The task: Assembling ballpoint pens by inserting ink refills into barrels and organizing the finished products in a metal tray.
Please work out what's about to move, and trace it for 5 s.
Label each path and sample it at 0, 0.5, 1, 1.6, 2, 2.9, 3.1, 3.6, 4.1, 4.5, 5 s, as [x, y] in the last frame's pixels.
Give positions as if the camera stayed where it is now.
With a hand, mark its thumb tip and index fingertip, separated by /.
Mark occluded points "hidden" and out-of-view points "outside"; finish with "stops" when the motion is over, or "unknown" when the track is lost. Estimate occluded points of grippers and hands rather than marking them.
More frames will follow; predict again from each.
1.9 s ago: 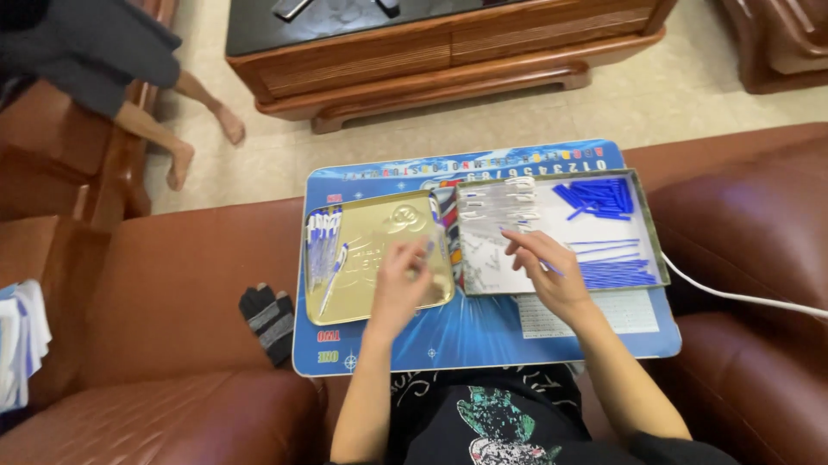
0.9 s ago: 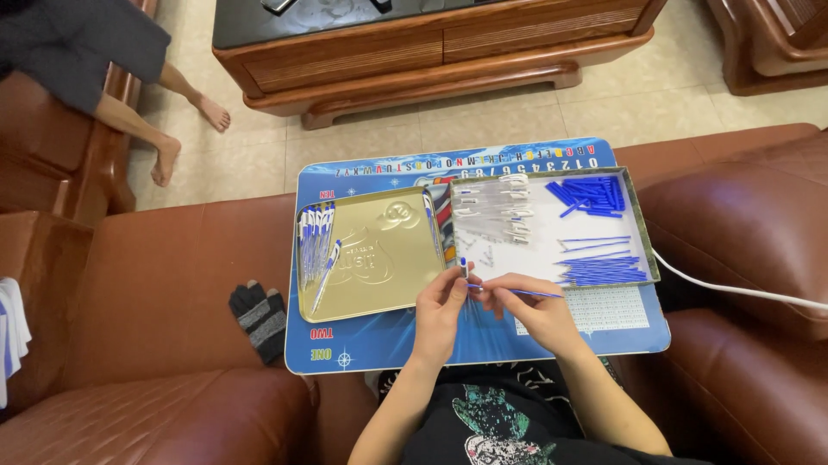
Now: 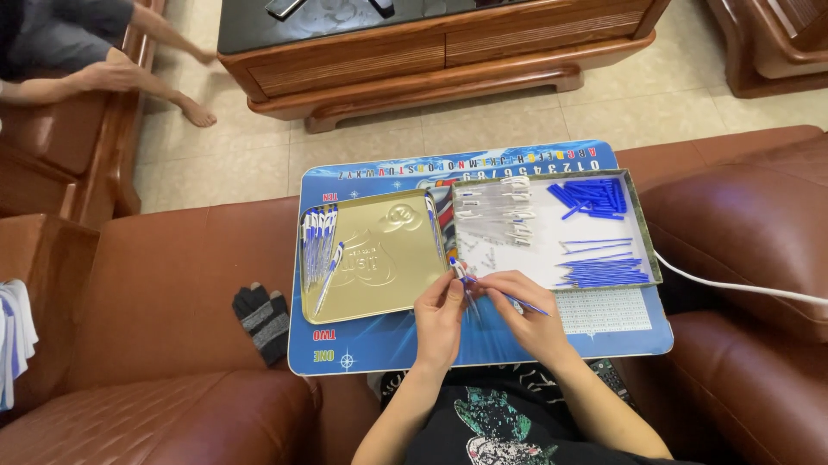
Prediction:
clear pen barrel with white clip: [466, 287] [466, 284] [473, 288] [482, 288] [494, 295] [489, 298] [476, 293] [477, 311] [495, 300] [491, 254] [529, 186]
thin blue ink refill: [512, 297] [506, 303] [512, 297] [532, 267] [549, 285] hidden hidden hidden [520, 308] [521, 274] hidden
blue plastic pen plunger: [453, 262] [450, 261] [459, 262] [484, 273] [507, 282] [590, 184] [589, 184] hidden hidden hidden hidden
left hand: [459, 279]/[464, 264] [460, 278]/[462, 264] [472, 284]/[468, 270] [487, 296]/[480, 283] [498, 303]/[494, 289] [487, 306]/[488, 294] [479, 303]/[479, 276] [474, 298]/[478, 292] [462, 288]/[466, 288] [486, 299]/[486, 286] [475, 294]/[474, 284]
right hand: [488, 291]/[477, 285] [484, 287]/[476, 281] [482, 286]/[477, 283] [522, 269]/[502, 268] [506, 282]/[499, 277] [590, 189]/[588, 181] [592, 190]/[589, 180] [523, 276]/[509, 264] [487, 308]/[477, 292] [483, 278]/[478, 270] [523, 192]/[520, 180]

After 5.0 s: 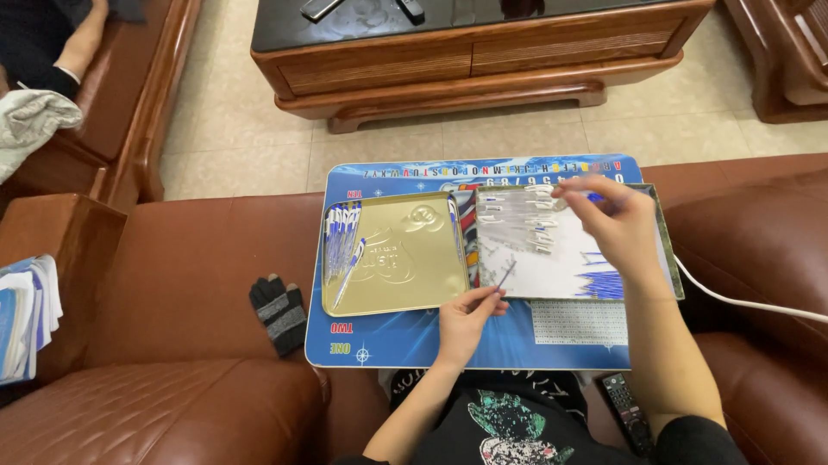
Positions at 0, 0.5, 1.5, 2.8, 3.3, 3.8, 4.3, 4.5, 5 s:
clear pen barrel with white clip: [564, 192] [525, 203] hidden hidden hidden hidden hidden hidden hidden
clear pen barrel with white clip: hidden hidden hidden hidden hidden [318, 235] [292, 295] stops
thin blue ink refill: hidden hidden [542, 234] [528, 280] [615, 257] [627, 252] [625, 248] [626, 248] [627, 238]
left hand: [499, 297]/[498, 287] [495, 293]/[494, 285] [497, 294]/[496, 287] [500, 296]/[498, 286] [391, 265]/[389, 254] [361, 253]/[352, 241] [305, 222]/[294, 210] [327, 250]/[325, 247] [348, 243]/[335, 227]
right hand: [557, 197]/[555, 186] [527, 209]/[528, 201] [511, 251]/[499, 235] [502, 282]/[493, 273] [619, 257]/[619, 255] [618, 263]/[622, 266] [609, 252]/[607, 253] [609, 252]/[608, 254] [608, 237]/[614, 254]

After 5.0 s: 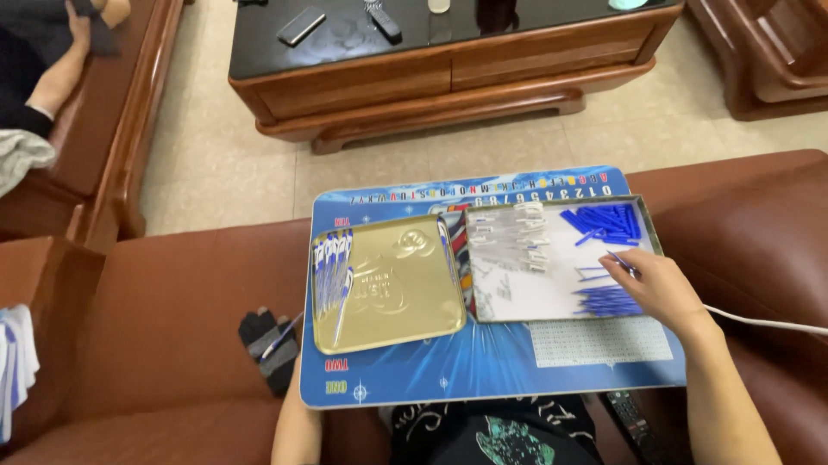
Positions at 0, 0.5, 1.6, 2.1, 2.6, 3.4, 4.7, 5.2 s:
clear pen barrel with white clip: [279, 340] [279, 340] hidden [293, 315] [488, 349] [471, 323] [464, 332] [421, 324]
thin blue ink refill: [622, 262] [619, 266] [626, 263] [596, 327] [546, 348] [538, 364] hidden [521, 340]
left hand: [337, 279]/[323, 261] [357, 301]/[330, 267] [287, 336]/[283, 330] [324, 330]/[316, 310] [490, 349]/[504, 329] [484, 333]/[482, 319] [485, 341]/[483, 335] [434, 326]/[430, 319]
right hand: [604, 262]/[611, 278] [603, 266]/[606, 278] [608, 268]/[591, 265] [575, 322]/[554, 325] [532, 349]/[515, 353] [513, 357]/[500, 346] [521, 339]/[514, 345] [516, 343]/[512, 342]

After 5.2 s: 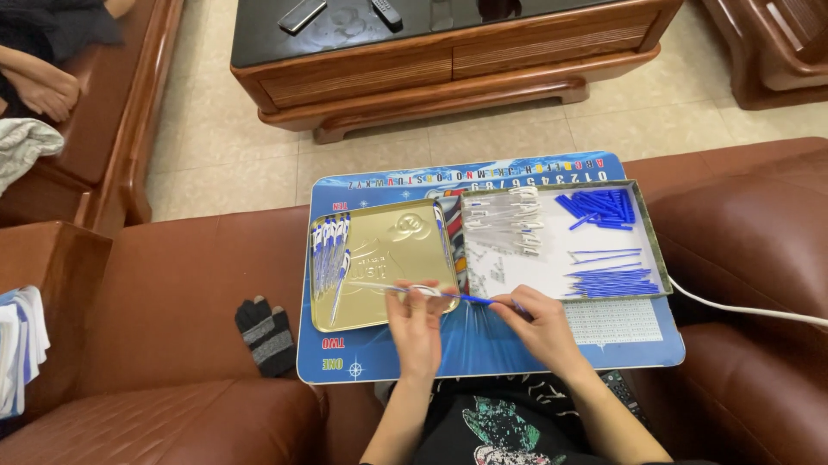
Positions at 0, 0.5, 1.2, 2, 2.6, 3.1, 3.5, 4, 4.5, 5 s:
clear pen barrel with white clip: [402, 288] [386, 289] [393, 287] [439, 244] [465, 241] [493, 258] hidden hidden hidden hidden
thin blue ink refill: [498, 304] [556, 268] [551, 272] [546, 277] [645, 251] [624, 257] hidden hidden hidden hidden
thin blue ink refill: hidden [435, 303] [442, 309] [504, 271] [609, 254] stops
blue plastic pen plunger: [476, 300] [536, 265] [609, 216] [615, 230] [615, 230] [615, 230] [615, 230] [615, 230] hidden hidden
left hand: [415, 290]/[412, 285] [400, 292]/[399, 285] [409, 294]/[411, 291] [456, 251]/[453, 243] [478, 254]/[476, 255] [496, 269]/[497, 258] [496, 270]/[495, 260] [490, 274]/[474, 241] [425, 264]/[418, 239] [434, 271]/[432, 254]
right hand: [493, 306]/[489, 305] [554, 273]/[550, 265] [608, 216]/[609, 219] [524, 282]/[523, 280] [636, 258]/[633, 261] [610, 263]/[614, 262] [585, 256]/[578, 251] [509, 236]/[504, 227] [513, 218]/[508, 213] [508, 225]/[502, 216]

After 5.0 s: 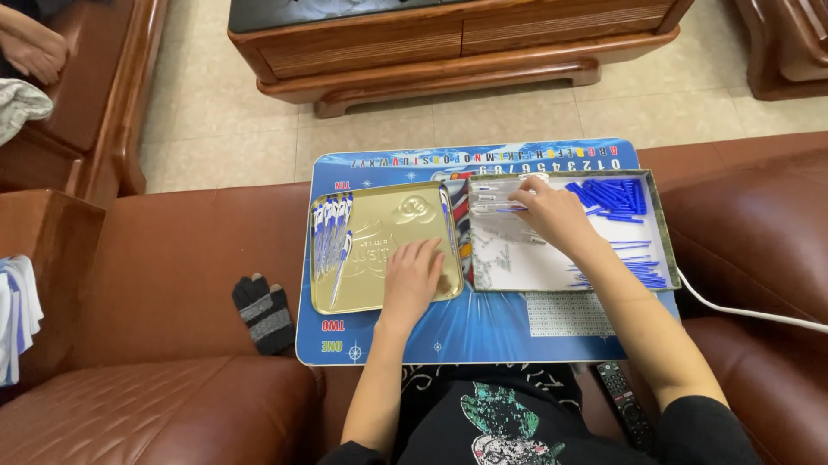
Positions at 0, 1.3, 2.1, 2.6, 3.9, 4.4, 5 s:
clear pen barrel with white clip: [342, 265] [366, 253] [490, 289] [494, 293] [520, 312] [536, 318] [511, 338]
thin blue ink refill: hidden [597, 272] [555, 310] [544, 320] hidden [592, 314] hidden
blue plastic pen plunger: hidden [374, 240] [482, 261] [475, 266] [524, 302] [551, 304] [660, 183]
left hand: [441, 257]/[440, 240] [371, 253]/[367, 251] [493, 281]/[502, 266] [499, 288]/[494, 275] [529, 313]/[528, 297] [538, 330]/[541, 313] [518, 324]/[525, 310]
right hand: [519, 212]/[514, 202] [604, 248]/[553, 255] [518, 300]/[500, 296] [508, 298]/[501, 292] [519, 308]/[509, 296] [557, 298]/[543, 302] [660, 193]/[647, 177]

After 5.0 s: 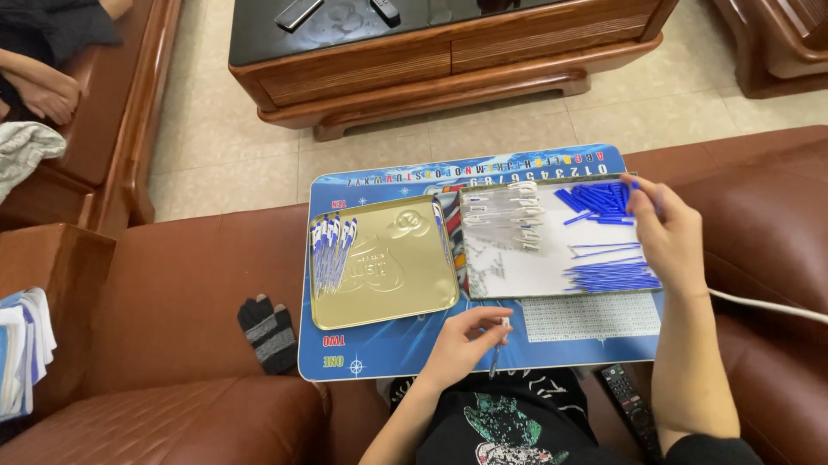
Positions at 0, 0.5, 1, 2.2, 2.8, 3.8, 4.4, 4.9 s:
clear pen barrel with white clip: [499, 344] [498, 340] [505, 354] [519, 250] [540, 193] hidden hidden hidden
thin blue ink refill: hidden hidden hidden [554, 284] hidden [528, 229] [503, 253] [485, 271]
thin blue ink refill: hidden hidden hidden [501, 295] [473, 275] [471, 270] [463, 273] [455, 279]
blue plastic pen plunger: [634, 186] [604, 188] [605, 187] hidden hidden hidden hidden hidden
left hand: [507, 329]/[514, 315] [505, 334]/[513, 321] [519, 342]/[529, 334] [498, 307]/[503, 298] [472, 298]/[474, 292] [467, 297]/[470, 290] [459, 301]/[463, 294] [449, 297]/[453, 291]
right hand: [634, 195]/[622, 180] [603, 194]/[604, 189] [611, 192]/[613, 183] [507, 272]/[503, 265] [548, 195]/[544, 183] [491, 235]/[478, 228] [486, 268]/[479, 256] [471, 283]/[469, 272]

